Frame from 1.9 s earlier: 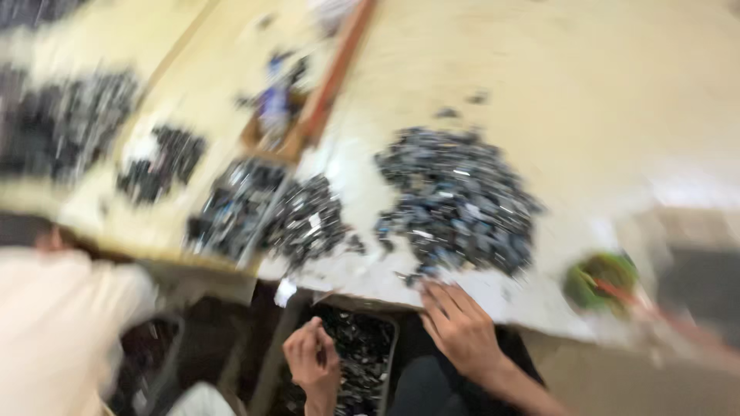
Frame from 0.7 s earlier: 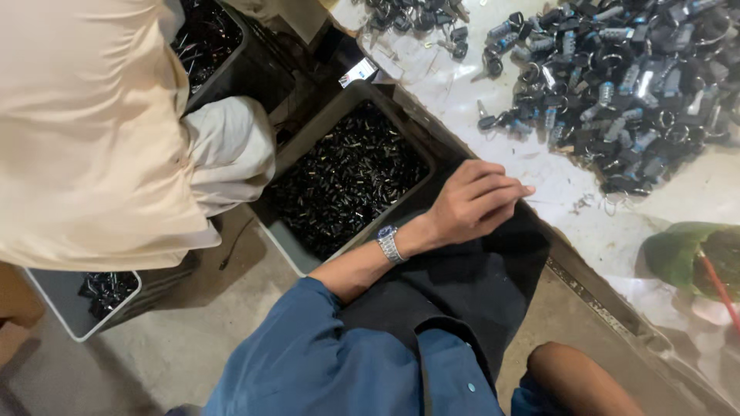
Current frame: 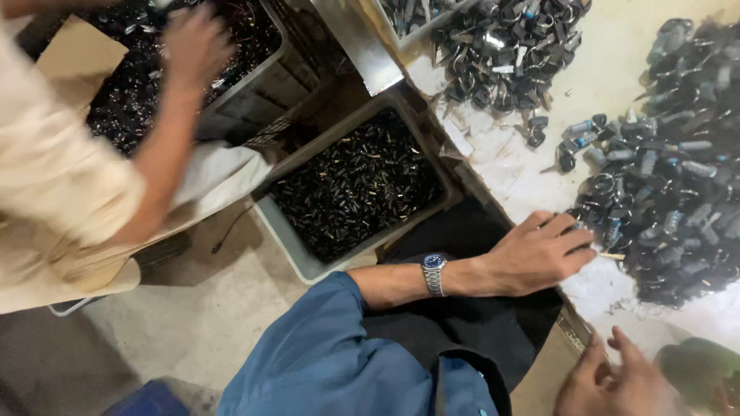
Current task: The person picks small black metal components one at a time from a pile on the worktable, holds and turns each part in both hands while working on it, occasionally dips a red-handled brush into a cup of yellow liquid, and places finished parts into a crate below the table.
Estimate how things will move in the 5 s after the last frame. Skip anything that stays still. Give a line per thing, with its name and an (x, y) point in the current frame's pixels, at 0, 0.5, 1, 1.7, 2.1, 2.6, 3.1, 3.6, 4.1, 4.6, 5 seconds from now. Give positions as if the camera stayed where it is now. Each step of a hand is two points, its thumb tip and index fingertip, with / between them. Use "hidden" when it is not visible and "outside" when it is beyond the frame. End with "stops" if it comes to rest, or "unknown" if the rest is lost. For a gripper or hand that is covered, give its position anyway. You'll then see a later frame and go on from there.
grey lock cylinder with black key: hidden (550, 250) (549, 285) (566, 318) (571, 326) (575, 345) (566, 346) (593, 348) (566, 326) hidden hidden
grey lock cylinder with black key: hidden (606, 242) (606, 242) (606, 242) (606, 242) (606, 242) (606, 242) (606, 242) (606, 242) (596, 236) (562, 285)
left hand: (576, 257)/(597, 244) (540, 265)/(568, 254) (549, 286)/(563, 274) (558, 325)/(576, 308) (561, 333)/(578, 316) (559, 348)/(581, 338) (554, 348)/(574, 337) (582, 352)/(602, 337) (549, 323)/(566, 308) (579, 243)/(580, 219) (548, 286)/(563, 273)
right hand: (599, 341)/(623, 338) (597, 360)/(614, 350) (574, 334)/(598, 330) (599, 320)/(608, 321) (589, 336)/(595, 334) (577, 348)/(588, 349) outside outside outside (567, 347)/(592, 341) (572, 349)/(583, 347)

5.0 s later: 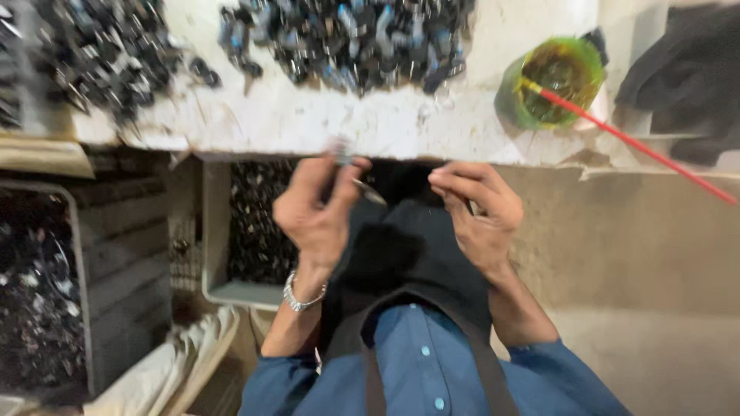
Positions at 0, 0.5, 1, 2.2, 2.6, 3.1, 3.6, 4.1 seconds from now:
red-handled brush: (628, 141) (628, 141) (628, 141) (628, 141) (628, 141) (628, 141) (638, 165) (539, 200)
grey lock cylinder with black key: (339, 159) (427, 197) (435, 200) (399, 190) (415, 194) (427, 199) (417, 188) (422, 182)
left hand: (355, 165)/(343, 146) (423, 203)/(416, 191) (427, 205)/(422, 195) (400, 200)/(388, 182) (414, 207)/(403, 186) (420, 209)/(418, 195) (416, 197)/(407, 177) (421, 194)/(411, 172)
right hand: (440, 185)/(435, 178) (443, 199)/(448, 188) (449, 200)/(458, 193) (446, 153)/(447, 143) (434, 192)/(439, 184) (444, 202)/(454, 192) (674, 189)/(638, 174) (599, 209)/(571, 202)

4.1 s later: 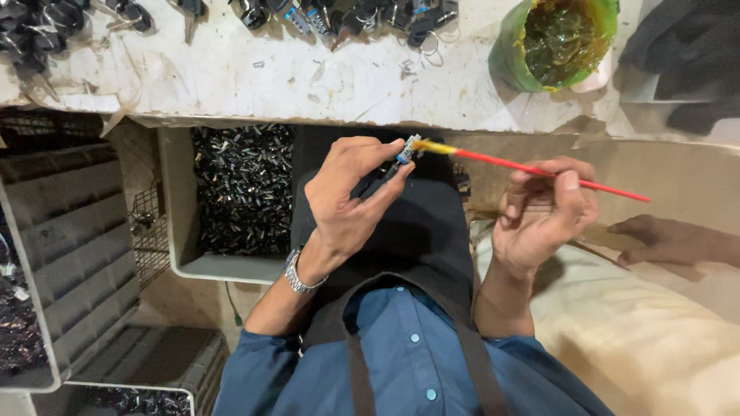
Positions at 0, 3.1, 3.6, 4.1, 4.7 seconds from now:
red-handled brush: (532, 170) hidden (638, 127) stops
left hand: (405, 165)/(394, 140) (306, 2)/outside outside outside outside

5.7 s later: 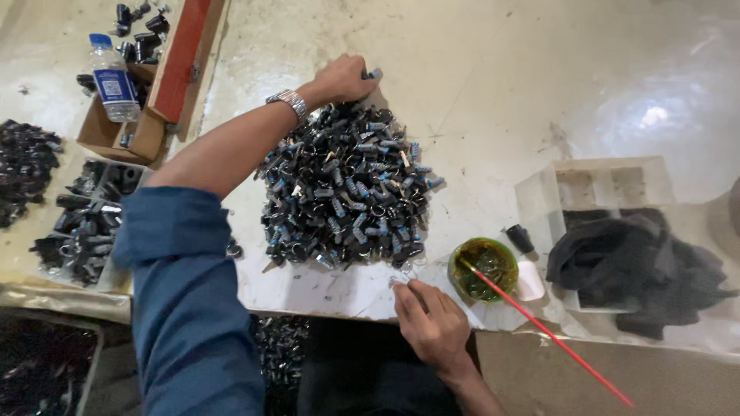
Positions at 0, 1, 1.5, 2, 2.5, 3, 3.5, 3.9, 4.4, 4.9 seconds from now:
red-handled brush: (546, 332) (546, 332) (546, 332) (546, 332) (568, 349) (511, 356) (530, 364) (579, 350) (537, 330) (537, 330)
grey lock cylinder with black key: (372, 75) (393, 332) (391, 338) (395, 344) (389, 336) (405, 334) (406, 332) (372, 341) hidden hidden
left hand: (381, 83)/(363, 72) (395, 343)/(381, 329) (385, 347)/(374, 328) (382, 356)/(377, 340) (392, 342)/(383, 323) (409, 346)/(397, 324) (408, 346)/(396, 324) (370, 351)/(359, 333) (316, 287)/(324, 270) (284, 290)/(295, 274)
right hand: (400, 292)/(399, 284) (409, 345)/(412, 337) (410, 340)/(413, 332) (410, 346)/(416, 340) (606, 376)/(589, 357) (573, 377)/(552, 364) (587, 391)/(565, 375) (626, 370)/(592, 361) (416, 341)/(417, 330) (409, 315)/(412, 305)

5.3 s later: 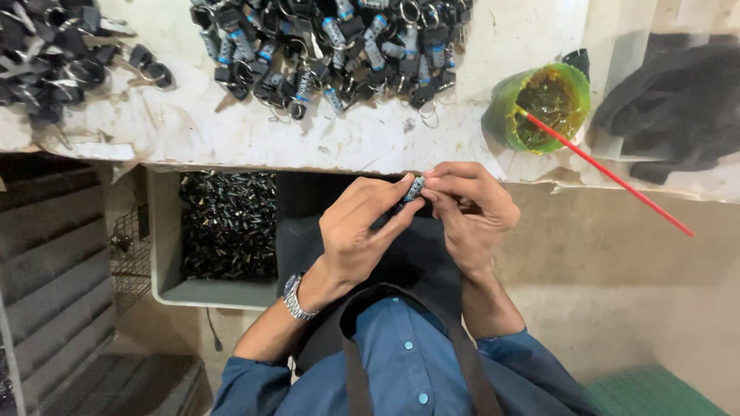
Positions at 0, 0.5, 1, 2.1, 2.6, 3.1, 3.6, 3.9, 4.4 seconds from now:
red-handled brush: (606, 171) (606, 171) (582, 197) (603, 178) (603, 178) (603, 178) (603, 178) (603, 178) (620, 194)
grey lock cylinder with black key: (413, 191) (423, 194) (427, 178) hidden hidden hidden hidden hidden hidden
grey lock cylinder with black key: hidden hidden hidden (267, 89) (354, 178) (408, 187) (412, 190) (420, 192) (417, 194)
left hand: (416, 200)/(408, 173) (423, 205)/(417, 182) (427, 192)/(422, 165) (301, 99)/(287, 80) (361, 187)/(346, 161) (407, 201)/(397, 180) (410, 205)/(404, 189) (413, 207)/(407, 192) (419, 206)/(411, 188)
right hand: (429, 186)/(438, 179) (487, 181)/(493, 179) (628, 213)/(598, 202) (420, 176)/(423, 164) (418, 160)/(422, 150) (430, 183)/(434, 172) (423, 189)/(431, 183) (440, 192)/(451, 185) (641, 207)/(611, 192)

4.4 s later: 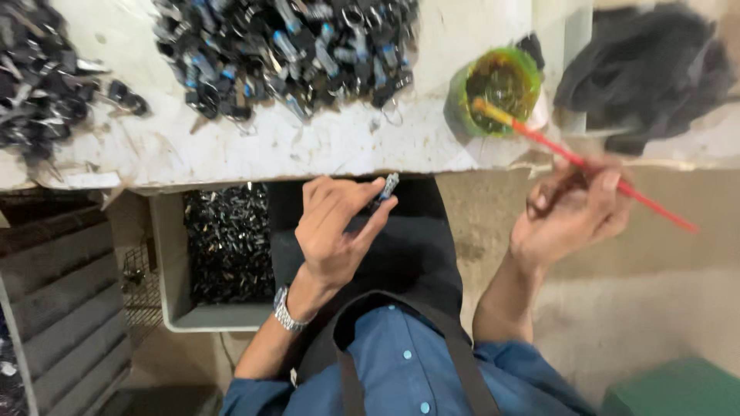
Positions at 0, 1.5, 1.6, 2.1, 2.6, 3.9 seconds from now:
red-handled brush: (584, 165) (568, 149) stops
grey lock cylinder with black key: hidden hidden hidden (277, 68) (334, 162) (381, 188)
right hand: (609, 176)/(580, 166) (398, 168)/(398, 148) (380, 165)/(377, 136) (385, 151)/(386, 141) (392, 147)/(393, 142) (401, 183)/(405, 176)

